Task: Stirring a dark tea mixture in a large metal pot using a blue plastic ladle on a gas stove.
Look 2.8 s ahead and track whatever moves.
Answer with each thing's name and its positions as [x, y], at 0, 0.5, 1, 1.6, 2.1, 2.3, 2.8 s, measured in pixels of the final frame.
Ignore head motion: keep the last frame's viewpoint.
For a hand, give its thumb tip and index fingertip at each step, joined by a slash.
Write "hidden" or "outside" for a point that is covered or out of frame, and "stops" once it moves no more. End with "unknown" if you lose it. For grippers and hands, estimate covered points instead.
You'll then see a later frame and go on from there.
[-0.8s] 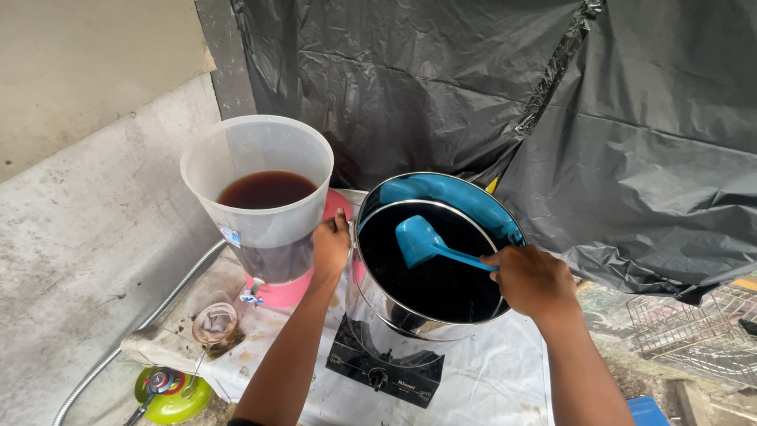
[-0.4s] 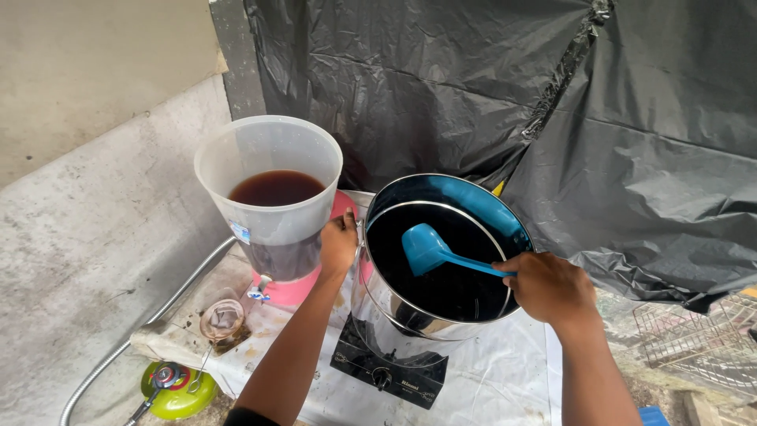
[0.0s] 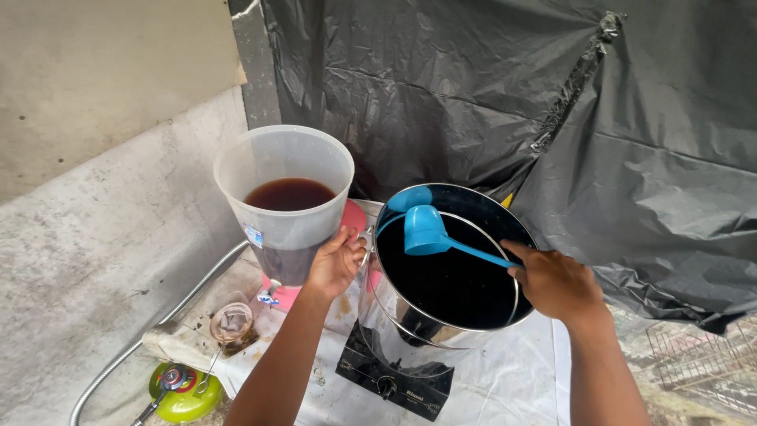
blue plastic ladle: [445, 240] [454, 223] [480, 196] [336, 165] [280, 185] [286, 188] [260, 189]
left hand: [346, 227]/[353, 232] [290, 292]/[303, 287] [271, 312]/[266, 284] [258, 220]/[263, 184] [200, 208]/[231, 184] [188, 216]/[210, 202] [187, 313]/[181, 312]
right hand: [517, 267]/[504, 245] [554, 265]/[542, 265] [569, 244]/[581, 253] [380, 221]/[386, 202] [325, 212]/[324, 194] [329, 202]/[328, 192] [251, 227]/[245, 193]

